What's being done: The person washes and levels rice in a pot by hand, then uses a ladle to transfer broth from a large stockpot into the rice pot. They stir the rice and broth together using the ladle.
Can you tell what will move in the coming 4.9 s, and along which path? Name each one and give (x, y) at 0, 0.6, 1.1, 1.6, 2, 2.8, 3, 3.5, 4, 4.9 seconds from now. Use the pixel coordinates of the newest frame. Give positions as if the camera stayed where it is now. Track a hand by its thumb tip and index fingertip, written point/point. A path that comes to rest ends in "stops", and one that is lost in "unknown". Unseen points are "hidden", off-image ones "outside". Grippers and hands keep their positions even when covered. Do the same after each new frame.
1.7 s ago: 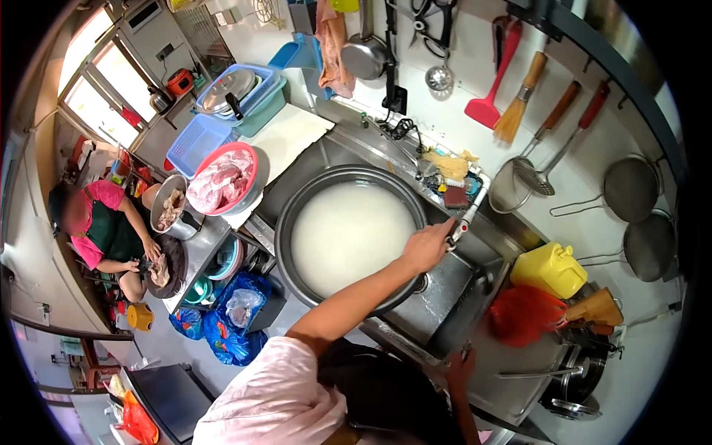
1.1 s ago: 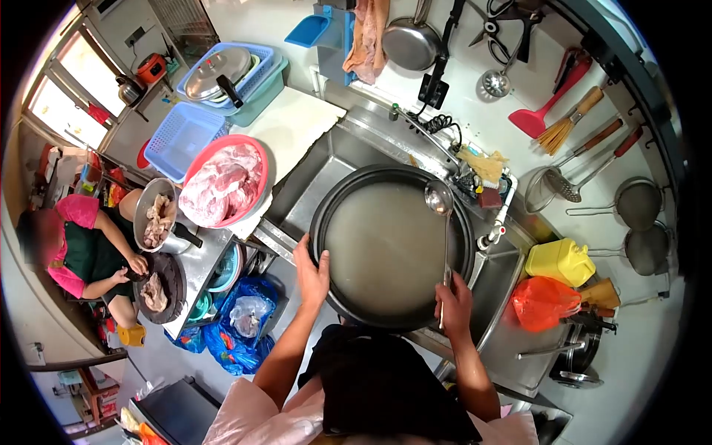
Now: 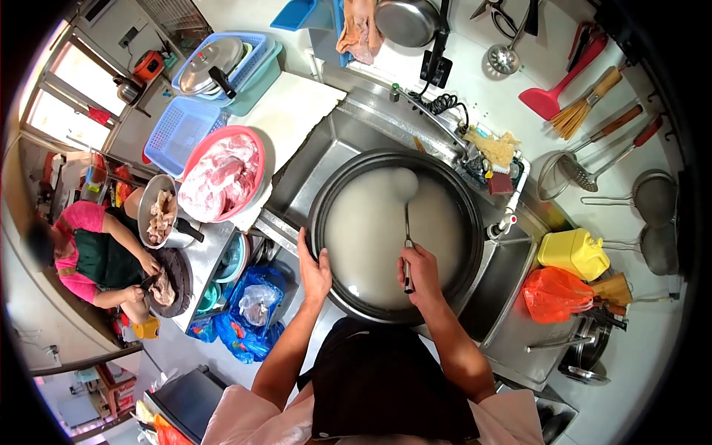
steel ladle with long handle: (407, 222) (394, 225) (398, 229) (418, 226) (432, 227) (405, 235) (415, 235) (435, 234) (400, 233) (411, 237)
right hand: (404, 248)/(402, 254) (402, 247)/(398, 252) (410, 254)/(399, 253) (420, 261)/(413, 251) (424, 264)/(425, 252) (420, 261)/(410, 258) (428, 262)/(417, 258) (433, 266)/(428, 265) (403, 256)/(401, 260) (416, 274)/(420, 253)

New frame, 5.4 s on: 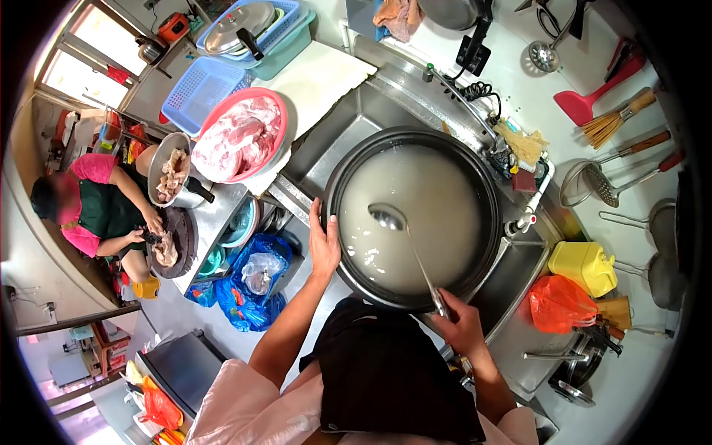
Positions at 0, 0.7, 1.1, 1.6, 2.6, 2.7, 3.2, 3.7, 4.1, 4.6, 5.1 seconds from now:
steel ladle with long handle: (416, 256) (419, 295) (426, 293) (435, 286) (436, 280) (435, 278) (436, 270) (436, 266) (436, 264) (481, 273) (548, 296)
right hand: (435, 318)/(439, 294) (451, 330)/(436, 319) (458, 331)/(443, 320) (465, 333)/(450, 319) (470, 337)/(453, 318) (471, 336)/(454, 318) (470, 334)/(454, 311) (470, 332)/(453, 309) (471, 332)/(452, 309) (501, 335)/(485, 315) (542, 351)/(537, 329)

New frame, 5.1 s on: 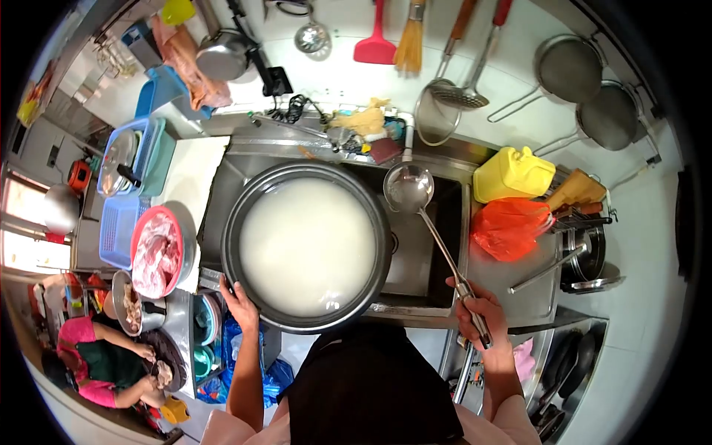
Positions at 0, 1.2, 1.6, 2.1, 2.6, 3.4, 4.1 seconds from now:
steel ladle with long handle: (441, 245) (492, 244) (481, 253) (352, 268) (326, 284) (354, 248) (373, 287)
right hand: (469, 300)/(452, 282) (503, 311)/(492, 286) (494, 310)/(482, 292) (379, 320)/(379, 294) (351, 312)/(348, 312) (384, 305)/(385, 278) (392, 338)/(391, 316)

